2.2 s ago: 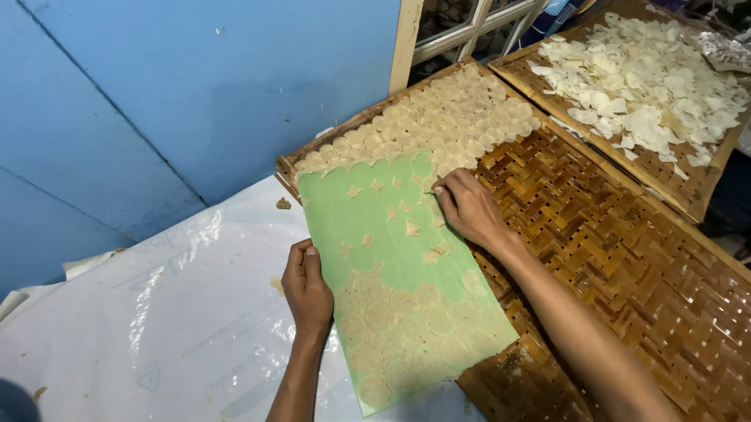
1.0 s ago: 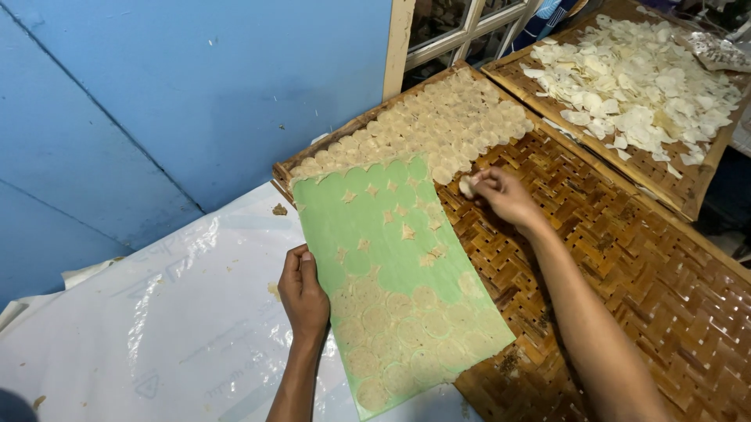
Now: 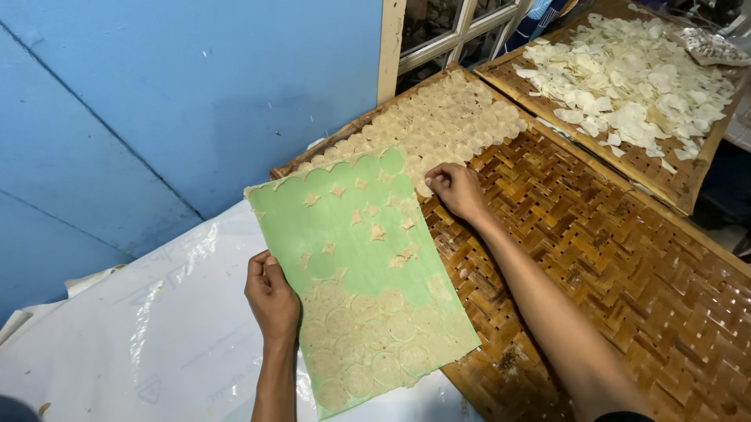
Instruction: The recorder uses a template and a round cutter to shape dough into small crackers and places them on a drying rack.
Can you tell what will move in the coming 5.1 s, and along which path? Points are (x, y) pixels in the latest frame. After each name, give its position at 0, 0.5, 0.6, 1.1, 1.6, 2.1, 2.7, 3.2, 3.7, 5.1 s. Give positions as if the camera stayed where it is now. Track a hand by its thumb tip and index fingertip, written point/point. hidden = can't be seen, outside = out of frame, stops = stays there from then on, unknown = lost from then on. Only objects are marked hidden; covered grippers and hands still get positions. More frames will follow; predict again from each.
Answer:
green plastic sheet: (356, 278) (357, 280) (361, 282) (354, 361) (339, 398) (334, 388) (338, 391) (339, 389) (340, 389) (343, 384)
round dough cracker: (438, 287) (437, 289) (444, 295) (439, 336) (432, 385) (431, 383) (431, 385) (432, 382) (434, 383) (439, 379)
left hand: (265, 262)/(276, 253) (264, 261)/(277, 251) (265, 261)/(279, 250) (247, 385)/(261, 366) (230, 412)/(245, 394) (229, 401)/(244, 400) (233, 402)/(248, 402) (237, 400)/(251, 400) stops
right hand: (431, 185)/(430, 180) (434, 209)/(429, 200) (432, 222)/(430, 209) (400, 309)/(395, 285) (391, 332)/(389, 313) (390, 328)/(381, 317) (389, 322)/(393, 314) (383, 309)/(382, 299) (391, 294)/(385, 286) (429, 207)/(424, 189)

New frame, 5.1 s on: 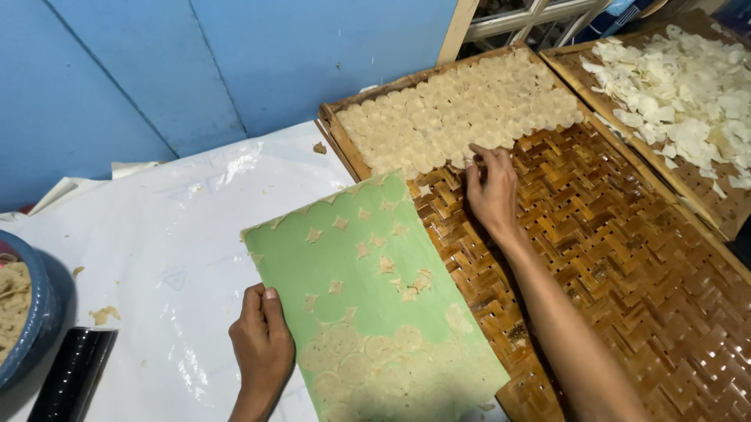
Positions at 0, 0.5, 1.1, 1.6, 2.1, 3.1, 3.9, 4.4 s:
green plastic sheet: (366, 305) (361, 308) (352, 312) (352, 312) (354, 309) (316, 269) (324, 281) (326, 286)
round dough cracker: (459, 318) (457, 321) (449, 329) (449, 248) (448, 166) hidden hidden hidden
left hand: (271, 295)/(279, 297) (268, 300)/(276, 297) (260, 300)/(269, 300) (259, 299)/(269, 297) (260, 296)/(269, 296) (220, 312)/(232, 308) (222, 309)/(236, 306) (224, 309)/(238, 304)
right hand: (475, 166)/(475, 147) (462, 309)/(452, 295) (449, 328)/(449, 327) (456, 245)/(448, 238) (454, 160)/(454, 155) (384, 290)/(377, 274) (379, 300)/(380, 284) (384, 298)/(386, 291)

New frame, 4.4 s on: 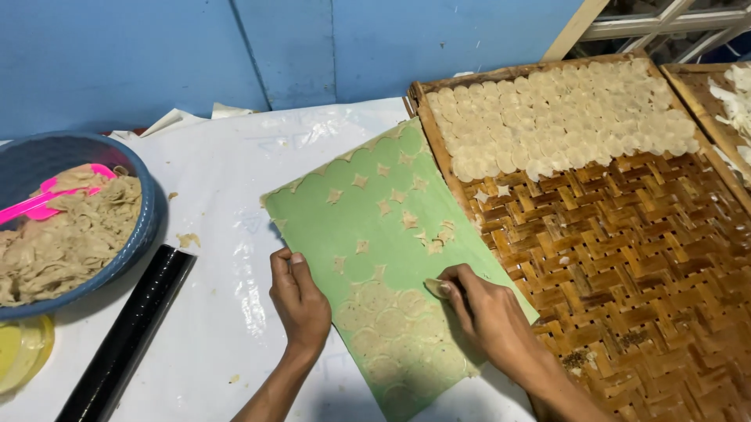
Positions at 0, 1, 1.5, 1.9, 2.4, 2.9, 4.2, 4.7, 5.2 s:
round dough cracker: (435, 287) (533, 175) (527, 174) stops
right hand: (446, 287)/(448, 280) (536, 176)/(538, 170) (499, 200)/(502, 193) (487, 200)/(482, 195) (486, 225)/(484, 219) (438, 237)/(439, 234) (434, 249)/(426, 229) (377, 296)/(379, 288) (377, 295)/(381, 293)

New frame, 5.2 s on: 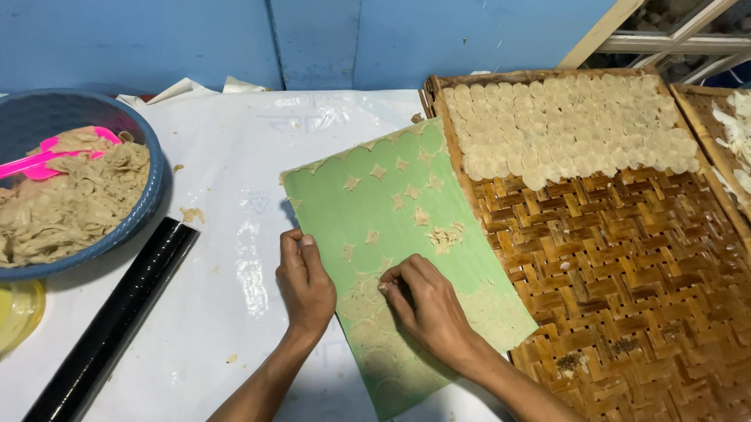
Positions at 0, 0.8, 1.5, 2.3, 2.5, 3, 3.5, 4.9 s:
green plastic sheet: (401, 258) (401, 259) (404, 257) (405, 260) (405, 261) (404, 260) (404, 260) (396, 238)
round dough cracker: (387, 285) (396, 279) (514, 185) (521, 184) (521, 184) (521, 184) hidden hidden
round dough cracker: hidden hidden hidden hidden (416, 307) (417, 297) (495, 190) hidden
right hand: (384, 286)/(387, 285) (407, 283)/(401, 273) (523, 189)/(525, 180) (422, 297)/(422, 286) (414, 305)/(416, 298) (432, 291)/(426, 287) (508, 191)/(508, 183) (366, 293)/(371, 289)

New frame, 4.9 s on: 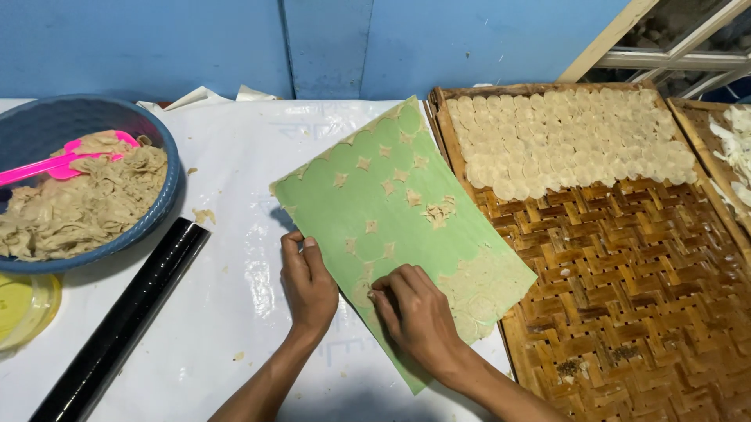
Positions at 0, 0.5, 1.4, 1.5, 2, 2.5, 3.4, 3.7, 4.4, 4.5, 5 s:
round dough cracker: (375, 293) (375, 292) (449, 234) (463, 231) (491, 202) (490, 192) hidden hidden hidden hidden hidden
right hand: (375, 294)/(380, 290) (375, 293)/(378, 290) (454, 239)/(457, 224) (468, 235)/(471, 222) (500, 205)/(500, 199) (497, 192)/(500, 184) (410, 294)/(412, 287) (410, 299)/(409, 294) (430, 304)/(425, 270) (436, 293)/(434, 270) (427, 284)/(423, 272)

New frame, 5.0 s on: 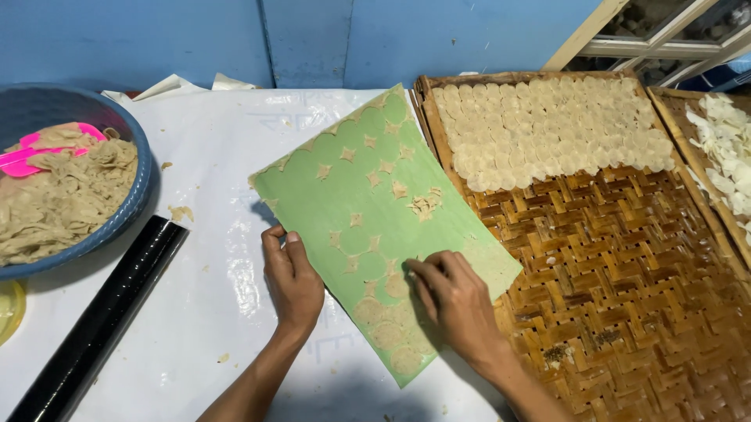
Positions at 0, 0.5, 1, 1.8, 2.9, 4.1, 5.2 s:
green plastic sheet: (386, 232) (389, 237) (384, 234) (388, 234) (391, 251) (375, 225) (382, 226)
round dough cracker: (398, 285) (396, 287) (448, 216) hidden hidden hidden hidden
round dough cracker: hidden hidden hidden hidden (442, 236) (480, 201) (480, 201)
right hand: (412, 276)/(409, 264) (399, 287)/(400, 278) (460, 219)/(457, 215) (391, 298)/(390, 290) (451, 240)/(450, 231) (478, 220)/(486, 206) (386, 338)/(382, 326)

